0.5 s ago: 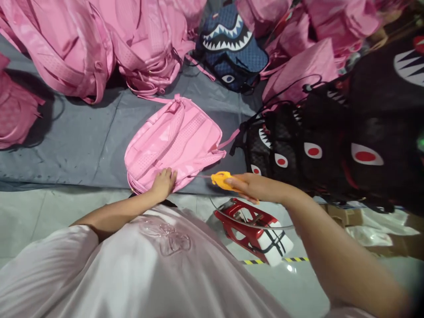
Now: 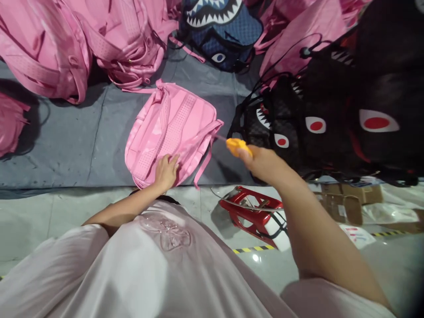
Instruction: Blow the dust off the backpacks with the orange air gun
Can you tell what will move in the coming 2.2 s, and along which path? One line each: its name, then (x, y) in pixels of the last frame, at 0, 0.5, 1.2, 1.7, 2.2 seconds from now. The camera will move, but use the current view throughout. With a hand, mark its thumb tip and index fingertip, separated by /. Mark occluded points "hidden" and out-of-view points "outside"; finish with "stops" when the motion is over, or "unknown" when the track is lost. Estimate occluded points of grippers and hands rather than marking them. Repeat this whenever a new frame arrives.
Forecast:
orange air gun: (237, 147) (202, 198) (186, 187) (189, 180) (191, 180)
pink shark backpack: (172, 135) (172, 140) (175, 133) (178, 133) (183, 129)
left hand: (176, 167)/(178, 157) (131, 147)/(133, 147) (145, 141)/(148, 151) (145, 139)/(150, 148) (146, 139)/(154, 146)
right hand: (233, 152)/(237, 160) (201, 202)/(202, 209) (181, 193)/(187, 194) (184, 183)/(189, 183) (187, 185)/(190, 186)

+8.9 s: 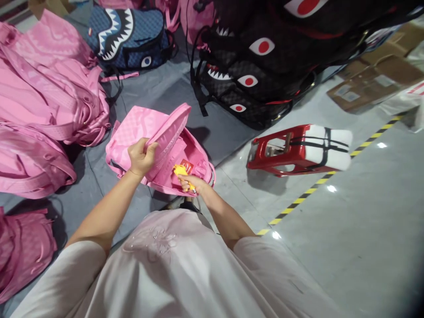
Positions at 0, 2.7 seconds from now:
orange air gun: (182, 173) (194, 144)
left hand: (158, 143)/(152, 149) (194, 185)/(194, 184)
right hand: (177, 177)/(183, 180) (188, 132)/(191, 129)

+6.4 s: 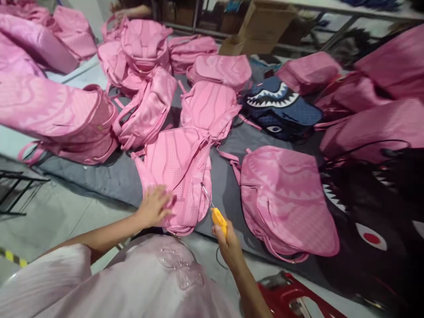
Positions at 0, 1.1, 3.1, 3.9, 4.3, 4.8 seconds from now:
orange air gun: (219, 221) (207, 201) hidden (177, 240) (190, 246) (191, 236)
pink shark backpack: (176, 177) (178, 193) (196, 190) stops
left hand: (172, 210)/(165, 188) (157, 177)/(162, 182) (196, 222)/(201, 207) (166, 184)/(172, 192) (165, 178)/(177, 190) (166, 180)/(175, 184)
right hand: (217, 226)/(216, 219) (207, 198)/(212, 200) unknown

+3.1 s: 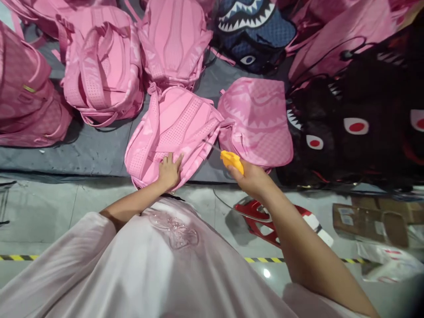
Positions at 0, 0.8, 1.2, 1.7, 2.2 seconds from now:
orange air gun: hidden (167, 189) (180, 190) (179, 183) (178, 195)
left hand: (181, 170)/(183, 155) (143, 142)/(151, 149) (140, 136)/(156, 146) (141, 137)/(153, 141) (140, 136)/(153, 141)

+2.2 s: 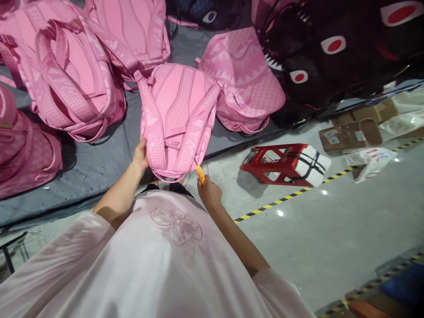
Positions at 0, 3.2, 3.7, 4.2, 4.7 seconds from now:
orange air gun: (200, 174) hidden hidden (225, 145) (204, 143)
pink shark backpack: (179, 120) (215, 125) (192, 112) (182, 113) (184, 104)
left hand: (144, 133)/(156, 133) (199, 132)/(209, 136) (190, 96)/(179, 104) (177, 87)/(168, 99) (177, 82)/(167, 96)

